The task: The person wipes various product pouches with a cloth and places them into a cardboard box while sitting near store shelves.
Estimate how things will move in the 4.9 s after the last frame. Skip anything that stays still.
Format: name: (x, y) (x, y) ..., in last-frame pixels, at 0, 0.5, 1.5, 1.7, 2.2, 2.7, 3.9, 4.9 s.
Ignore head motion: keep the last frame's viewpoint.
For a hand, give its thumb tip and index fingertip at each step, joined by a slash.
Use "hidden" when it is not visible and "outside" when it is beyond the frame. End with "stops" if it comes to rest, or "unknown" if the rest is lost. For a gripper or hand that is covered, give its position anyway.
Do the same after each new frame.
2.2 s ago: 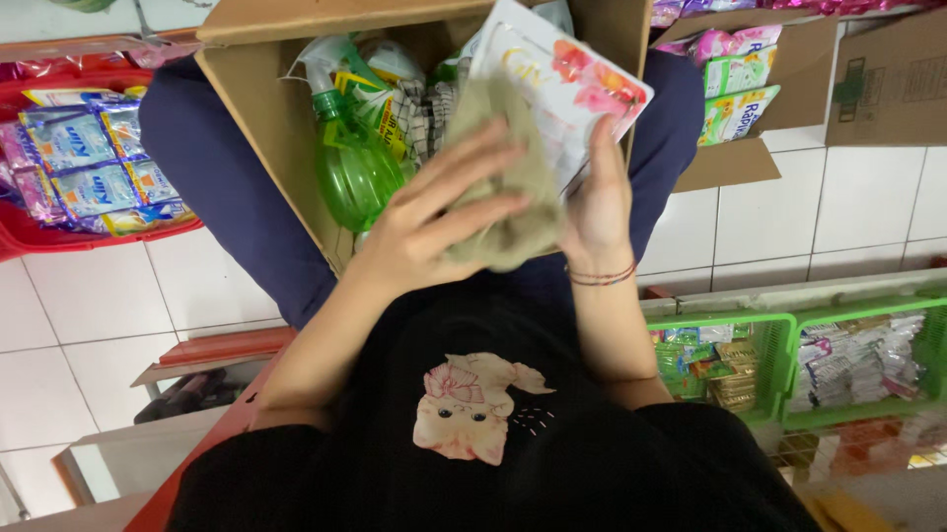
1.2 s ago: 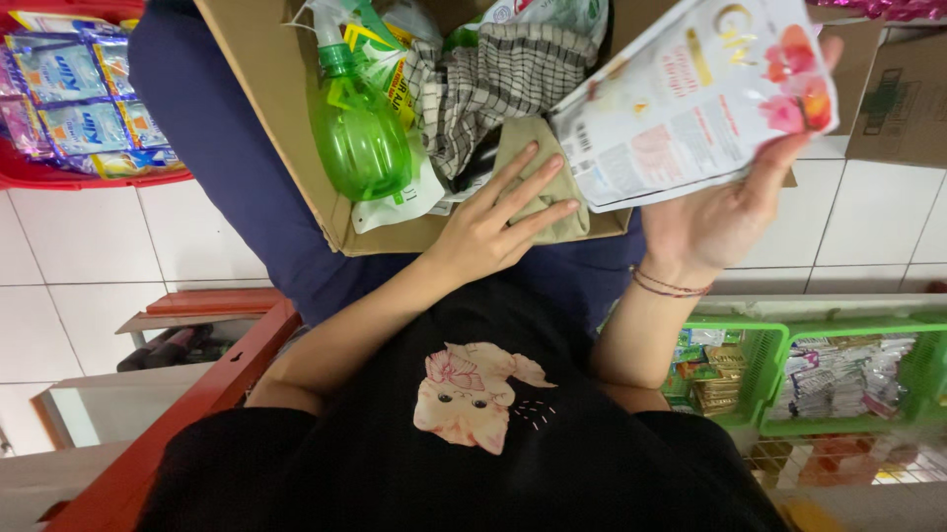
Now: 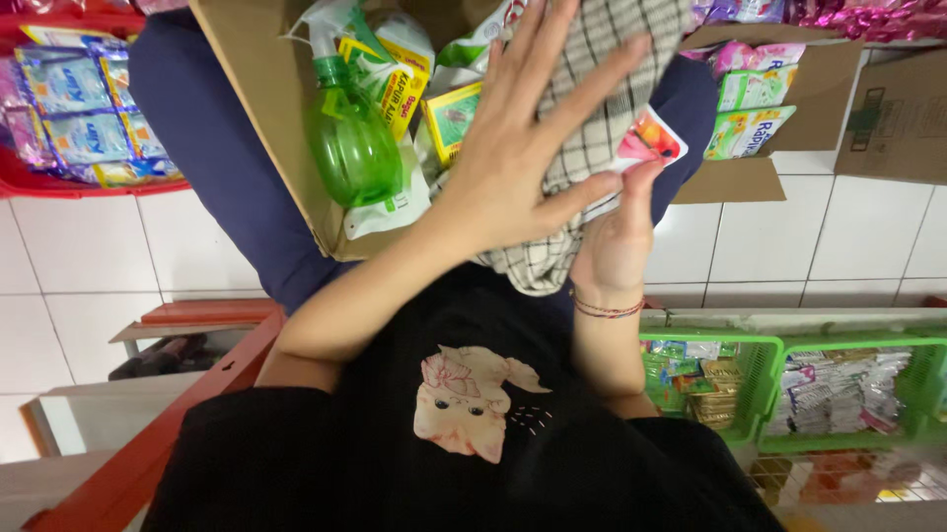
white Giv pouch with pink flowers: (639, 148) (635, 154) (678, 114) (624, 143) (599, 100) (579, 112) (745, 137) outside
checkered cloth: (592, 118) (576, 123) (494, 176) (529, 278) (524, 205) (531, 184) (481, 131) (481, 131)
left hand: (601, 188)/(626, 75) (560, 187)/(607, 145) (491, 205)/(489, 135) (529, 255)/(521, 158) (542, 262)/(583, 250) (538, 211)/(596, 194) (655, 215)/(663, 157) outside
right hand: (665, 165)/(638, 110) (689, 139)/(650, 74) (713, 148)/(688, 90) (666, 171)/(648, 101) (684, 172)/(625, 113) (639, 180)/(603, 134) (770, 172)/(782, 119) outside

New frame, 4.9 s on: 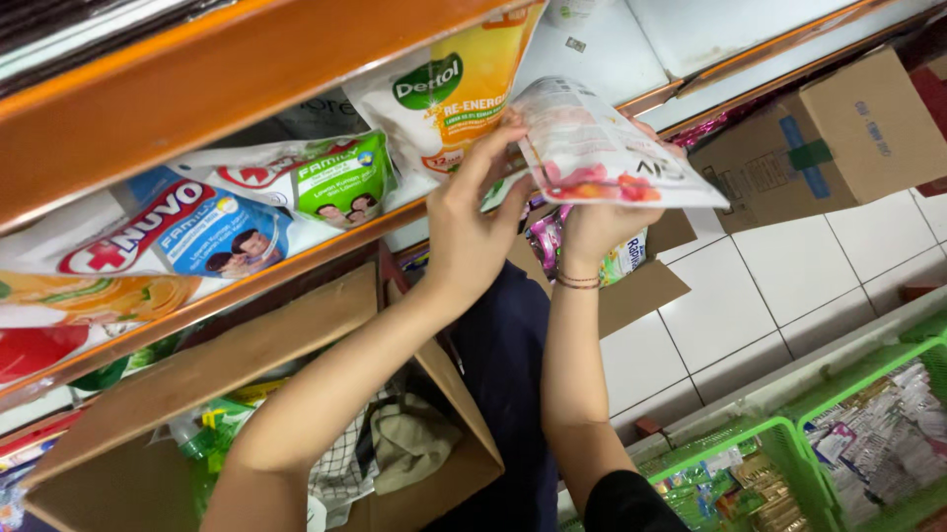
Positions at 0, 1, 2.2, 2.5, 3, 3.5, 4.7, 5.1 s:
white Giv pouch with pink flowers: (599, 148) (559, 83) hidden hidden hidden hidden hidden hidden
olive green cloth: (411, 440) (411, 440) (411, 440) (411, 440) (411, 440) (411, 440) (366, 426) (316, 441)
checkered cloth: (340, 458) (340, 458) (340, 458) (340, 458) (340, 458) (340, 458) (250, 404) outside
open cardboard box of supplies: (266, 429) (266, 429) (282, 429) (289, 437) (253, 462) (245, 476) (216, 509) (216, 509)
left hand: (526, 184)/(517, 130) (533, 207)/(487, 122) (157, 520)/outside (149, 524)/outside (83, 518)/outside outside (263, 414)/(259, 381) (302, 517)/(275, 466)
right hand: (602, 154)/(639, 160) (549, 134)/(580, 103) (430, 358)/(457, 381) (423, 357)/(447, 381) (400, 335)/(424, 358) (403, 357)/(425, 379) (372, 442)/(362, 408) (328, 446)/(326, 428)

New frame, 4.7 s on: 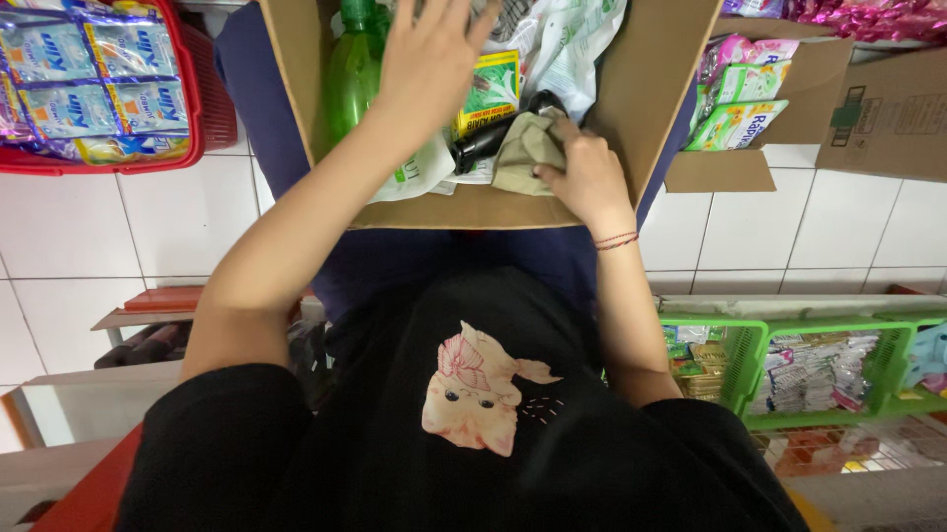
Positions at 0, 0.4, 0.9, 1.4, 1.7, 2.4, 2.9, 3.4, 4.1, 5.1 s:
olive green cloth: (530, 152) (554, 109) (487, 144) (512, 154) (515, 153) (322, 117) (250, 106) (439, 186) (448, 198) (627, 121)
checkered cloth: (500, 18) (445, 30) stops
white Shinzui pouch: (414, 171) (414, 171) (414, 171) (414, 171) (414, 171) (432, 162) (428, 137) (556, 117) (585, 111) (637, 4)
left hand: (461, 59)/(488, 9) (519, 177)/(516, 105) (456, 135)/(440, 80) (463, 185)/(455, 143) (521, 212)/(512, 121) (301, 140)/(304, 94) (218, 130)/(224, 76) (412, 160)/(454, 135) (427, 149)/(444, 126) (612, 208)/(655, 143)
right hand: (541, 167)/(550, 126) (588, 115)/(596, 92) (536, 173)/(578, 31) (536, 155)/(564, 81) (496, 168)/(494, 94) (455, 168)/(442, 157) (479, 117)/(474, 118) (740, 112)/(698, 112) (698, 150)/(639, 86) (708, 149)/(650, 85)

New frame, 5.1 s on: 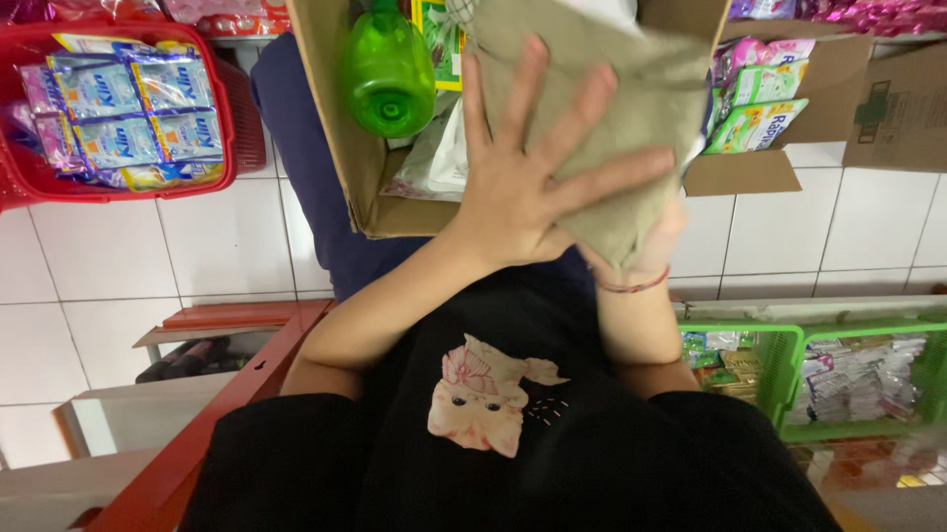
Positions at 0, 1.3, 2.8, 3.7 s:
olive green cloth: (599, 126) (489, 167) (424, 148) (563, 181)
white Shinzui pouch: (607, 18) (744, 121) (600, 112) (653, 73)
left hand: (591, 209)/(621, 144) (516, 195)/(516, 160) (433, 177)/(448, 144) (596, 235)/(627, 193)
right hand: (680, 148)/(623, 91) (719, 181)/(715, 111) (667, 125)/(622, 78) (726, 135)/(669, 82)

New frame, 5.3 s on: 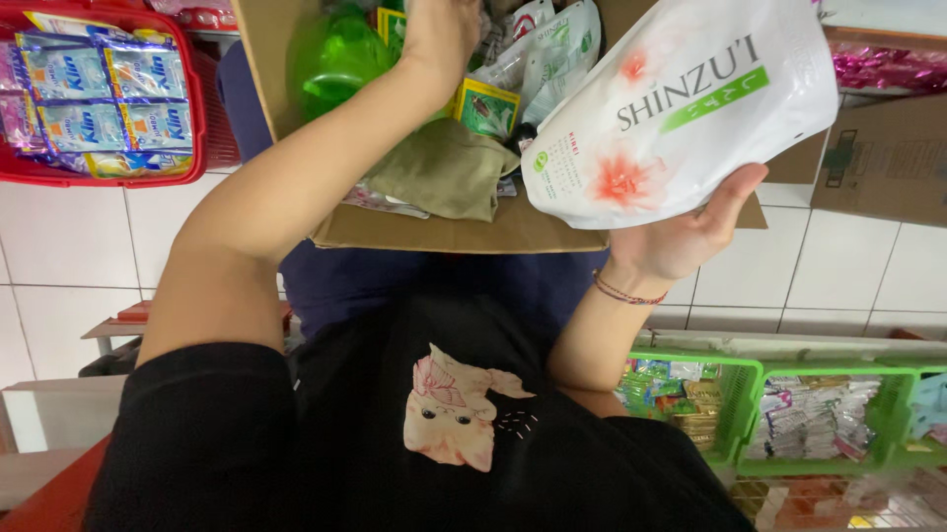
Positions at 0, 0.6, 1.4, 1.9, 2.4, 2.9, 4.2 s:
checkered cloth: (485, 30) (526, 102) (436, 102) (445, 234) (423, 200) (422, 188) (454, 136)
white Shinzui pouch: (681, 111) (687, 99) (560, 119) (577, 117) (607, 116) (613, 116) (563, 166)
left hand: (449, 28)/outside (514, 186)/(530, 140) (475, 179)/(461, 107) (467, 290)/(474, 276) (464, 252)/(429, 167) (425, 238)/(421, 156) (477, 204)/(502, 176)
right hand: (763, 177)/(736, 103) (722, 157)/(691, 93) (638, 170)/(583, 112) (682, 162)/(631, 103) (661, 172)/(637, 90) (648, 147)/(630, 92) (632, 217)/(590, 118)

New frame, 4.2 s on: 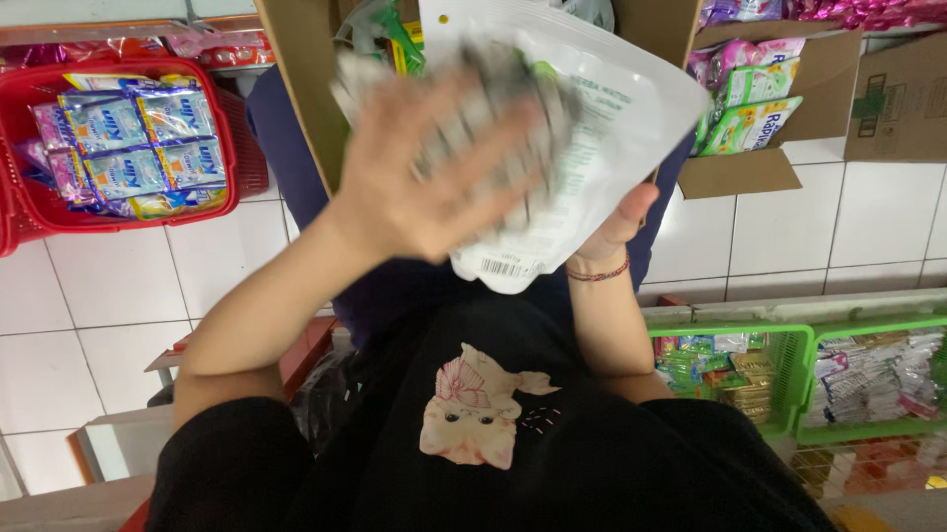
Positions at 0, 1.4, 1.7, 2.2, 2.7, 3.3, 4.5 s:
checkered cloth: (473, 133) (383, 48) (411, 105) (422, 118) stops
white Shinzui pouch: (584, 148) (594, 133) (689, 106) (645, 117) (912, 68) outside outside
left hand: (505, 196)/(527, 165) (423, 77)/(392, 29) (501, 154)/(483, 94) (607, 187)/(615, 126) (837, 123)/outside outside outside
right hand: (661, 190)/(607, 97) (700, 188)/(656, 96) (772, 167)/(740, 81) (705, 228)/(739, 92) (786, 145)/(922, 66) outside outside

